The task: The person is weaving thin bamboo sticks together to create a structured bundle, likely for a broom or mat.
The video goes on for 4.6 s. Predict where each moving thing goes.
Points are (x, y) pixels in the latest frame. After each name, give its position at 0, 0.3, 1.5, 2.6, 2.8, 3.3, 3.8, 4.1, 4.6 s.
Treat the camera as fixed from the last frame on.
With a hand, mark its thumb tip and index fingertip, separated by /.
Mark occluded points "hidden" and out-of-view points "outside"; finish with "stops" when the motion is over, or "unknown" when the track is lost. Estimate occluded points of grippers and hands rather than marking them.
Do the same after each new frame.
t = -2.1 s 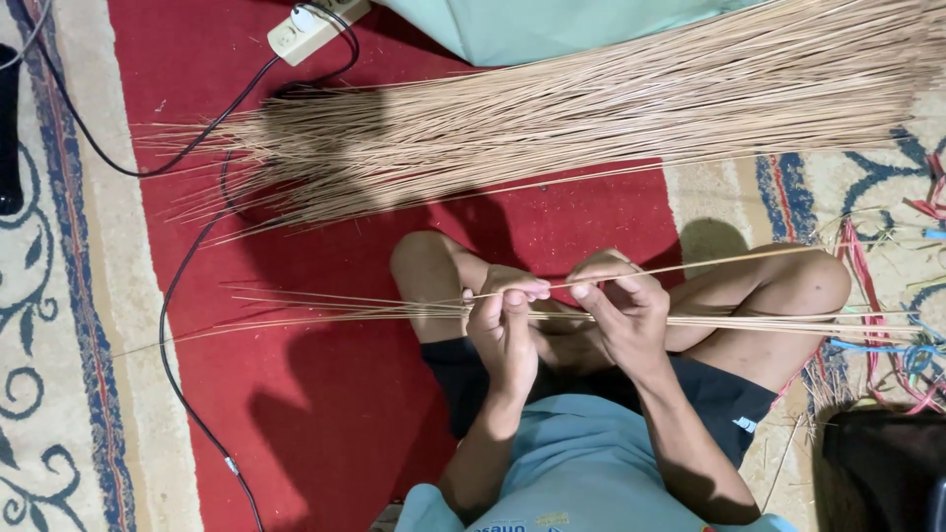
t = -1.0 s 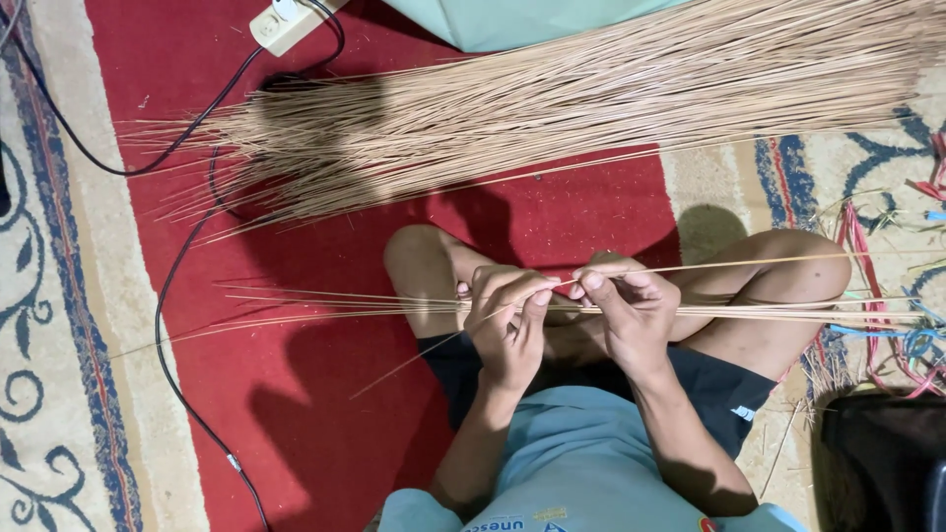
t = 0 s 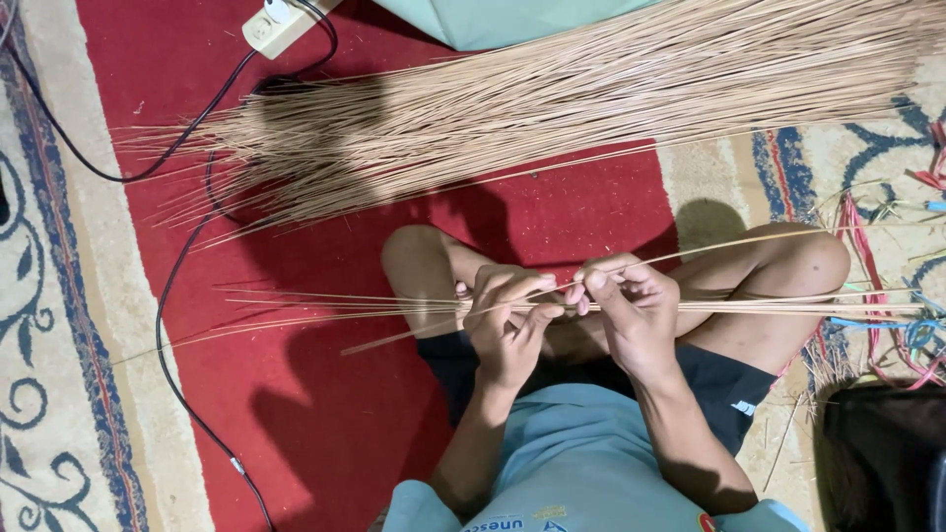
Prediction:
thin bamboo stick: (650, 262) (650, 267) (653, 281) (650, 266) (641, 273) (623, 269) (613, 278) (603, 278) (597, 278)
left hand: (558, 299)/(551, 279) (544, 290)/(548, 286) (567, 289)/(561, 288) (512, 286)/(520, 283) (549, 288)/(560, 287) (534, 276)/(544, 277) (558, 274)/(556, 278) (548, 272)/(552, 282) (559, 272)/(564, 282)
right hand: (587, 273)/(576, 277) (587, 276)/(577, 284) (595, 285)/(588, 289) (601, 268)/(596, 277) (580, 277)/(578, 290) (606, 271)/(595, 275) (601, 274)/(593, 278) (598, 275)/(590, 278) (595, 278)/(585, 282)

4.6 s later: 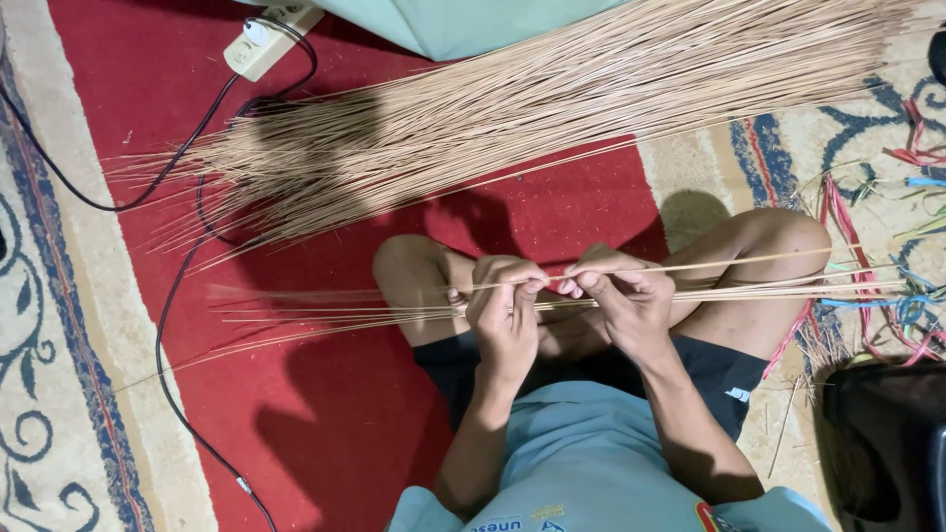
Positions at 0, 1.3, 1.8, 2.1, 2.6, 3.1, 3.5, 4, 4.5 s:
thin bamboo stick: (576, 275) (562, 280) (531, 281) (531, 283) (541, 279) (549, 278) (547, 262) (552, 276) (547, 278)
left hand: (538, 271)/(545, 280) (535, 275)/(546, 278) (512, 265)/(532, 278) (508, 267)/(529, 284) (530, 274)/(550, 274) (518, 274)/(539, 280) (499, 271)/(520, 281) (523, 277)/(556, 277) (509, 280)/(527, 291)
right hand: (576, 274)/(567, 279) (578, 277)/(568, 275) (563, 281)/(554, 280) (567, 281)/(557, 280) (584, 275)/(569, 270) (618, 262)/(598, 243) (601, 257)/(595, 239) (608, 262)/(595, 243) (598, 265)/(591, 252)

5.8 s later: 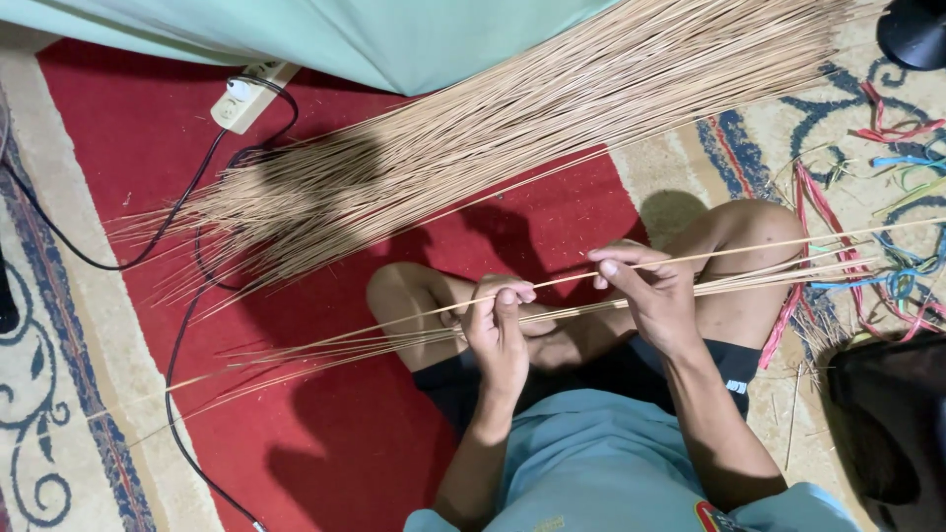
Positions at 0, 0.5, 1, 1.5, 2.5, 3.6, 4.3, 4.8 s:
left hand: (502, 287)/(530, 290) (503, 293)/(525, 290) (499, 298)/(526, 292) (478, 300)/(508, 297) (508, 287)/(522, 285) (541, 284)/(531, 272) (542, 284)/(542, 275) (552, 287)/(550, 284)
right hand: (603, 268)/(593, 256) (603, 276)/(595, 257) (571, 290)/(573, 287) (583, 282)/(584, 284) (602, 270)/(589, 271) (603, 257)/(597, 243) (610, 257)/(601, 246) (605, 260)/(595, 251)

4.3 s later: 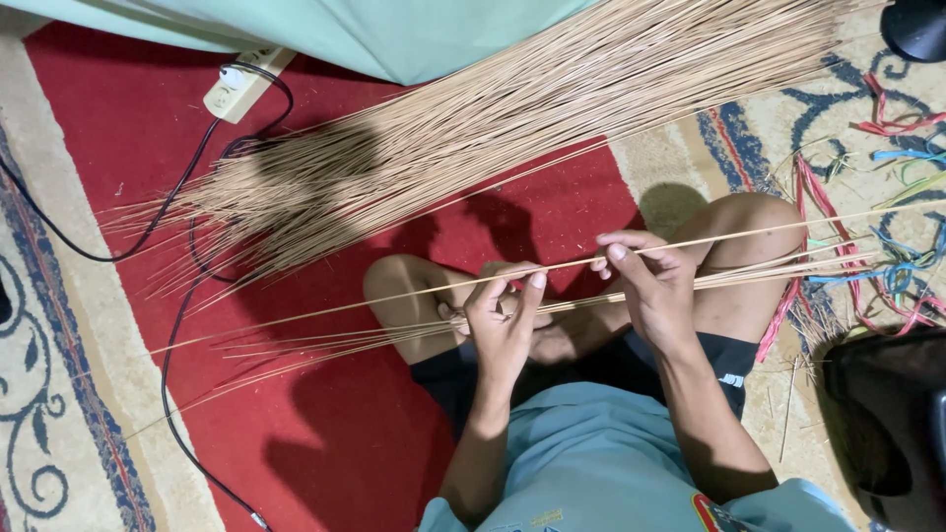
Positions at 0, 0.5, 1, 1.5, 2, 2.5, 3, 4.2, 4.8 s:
thin bamboo stick: (520, 272) (520, 277) (521, 273) (520, 277) (526, 270) (527, 266) (476, 282) (390, 308) (390, 301)
left hand: (542, 274)/(542, 266) (553, 278)/(550, 274) (576, 293)/(573, 290) (508, 274)/(536, 266) (500, 271)/(525, 265) (509, 265)/(535, 261) (508, 269)/(529, 264) (510, 274)/(533, 272) (500, 284)/(522, 281)
right hand: (611, 247)/(602, 236) (606, 251)/(596, 241) (613, 248)/(601, 241) (600, 251)/(590, 242) (613, 242)/(614, 228) (615, 244)/(614, 225) (621, 238)/(614, 228) (643, 242)/(617, 246) (629, 261)/(619, 260)

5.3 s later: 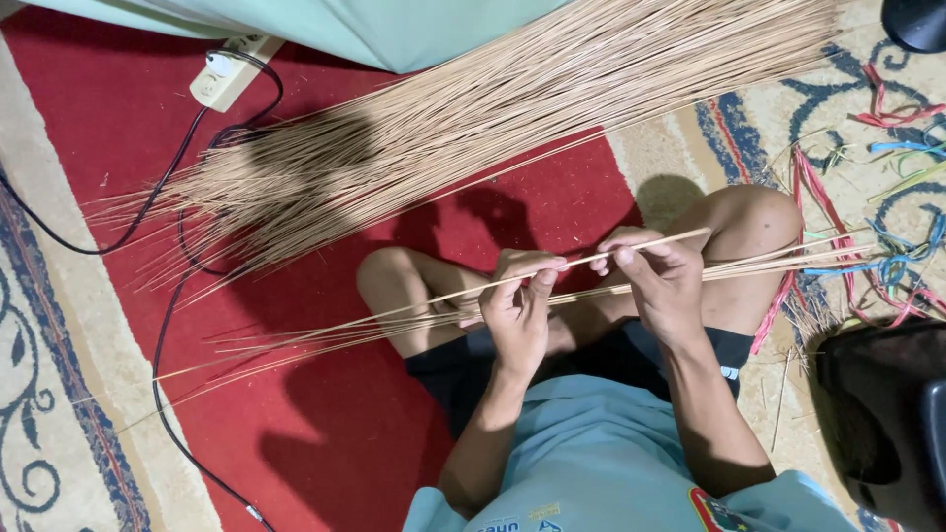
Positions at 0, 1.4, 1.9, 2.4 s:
thin bamboo stick: (387, 313) (340, 318) (345, 334) (344, 310)
left hand: (554, 265)/(562, 262) (487, 284)/(504, 277) (508, 286)/(531, 281) (494, 284)/(513, 278)
right hand: (615, 249)/(606, 247) (614, 262)/(595, 244) (663, 239)/(616, 258) (600, 270)/(591, 286)

